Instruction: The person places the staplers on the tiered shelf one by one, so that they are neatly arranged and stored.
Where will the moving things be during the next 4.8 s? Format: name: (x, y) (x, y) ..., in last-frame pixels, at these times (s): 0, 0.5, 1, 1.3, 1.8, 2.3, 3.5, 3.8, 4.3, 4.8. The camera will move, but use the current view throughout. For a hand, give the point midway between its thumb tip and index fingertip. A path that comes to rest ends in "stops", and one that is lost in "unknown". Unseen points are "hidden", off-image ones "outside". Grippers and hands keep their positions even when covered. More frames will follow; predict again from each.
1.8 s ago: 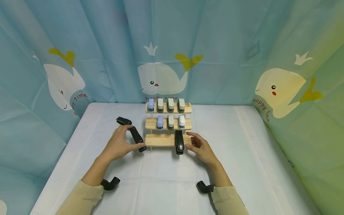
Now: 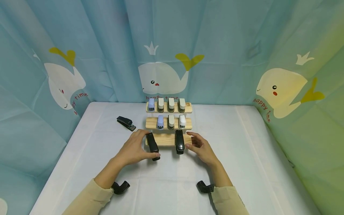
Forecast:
black stapler: (153, 146) (157, 146) (161, 147) (163, 146) (165, 144) (167, 142) stops
left hand: (162, 143) (165, 145) (170, 144) (171, 142) (173, 140) (174, 139) (176, 138) (176, 138) (176, 137) (173, 137)

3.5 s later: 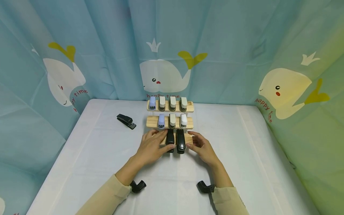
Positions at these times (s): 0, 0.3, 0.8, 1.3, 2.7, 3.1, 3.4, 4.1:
left hand: (177, 137) (177, 137) (177, 137) (174, 136) (156, 130) (150, 127) (146, 125) (140, 122)

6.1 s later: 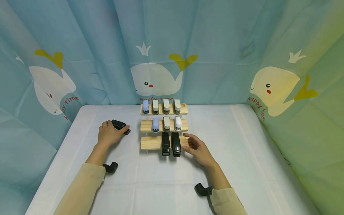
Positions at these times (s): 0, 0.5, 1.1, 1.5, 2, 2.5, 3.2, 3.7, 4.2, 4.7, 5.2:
black stapler: (120, 126) (120, 126) (119, 127) (119, 128) (119, 129) (120, 130) (122, 133) (124, 134) (127, 135) (131, 138) (135, 140)
left hand: (124, 124) (125, 124) (124, 124) (124, 125) (125, 126) (126, 127) (129, 130) (130, 131) (133, 132) (138, 135) (144, 138)

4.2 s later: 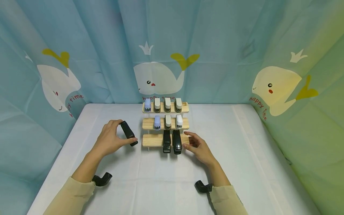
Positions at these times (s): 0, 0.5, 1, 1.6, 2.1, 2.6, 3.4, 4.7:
black stapler: (129, 133) (133, 135) (137, 137) (142, 142) (145, 145) (149, 147) (153, 148) (153, 144)
left hand: (135, 130) (140, 132) (145, 135) (150, 140) (154, 142) (158, 145) (161, 146) (160, 142)

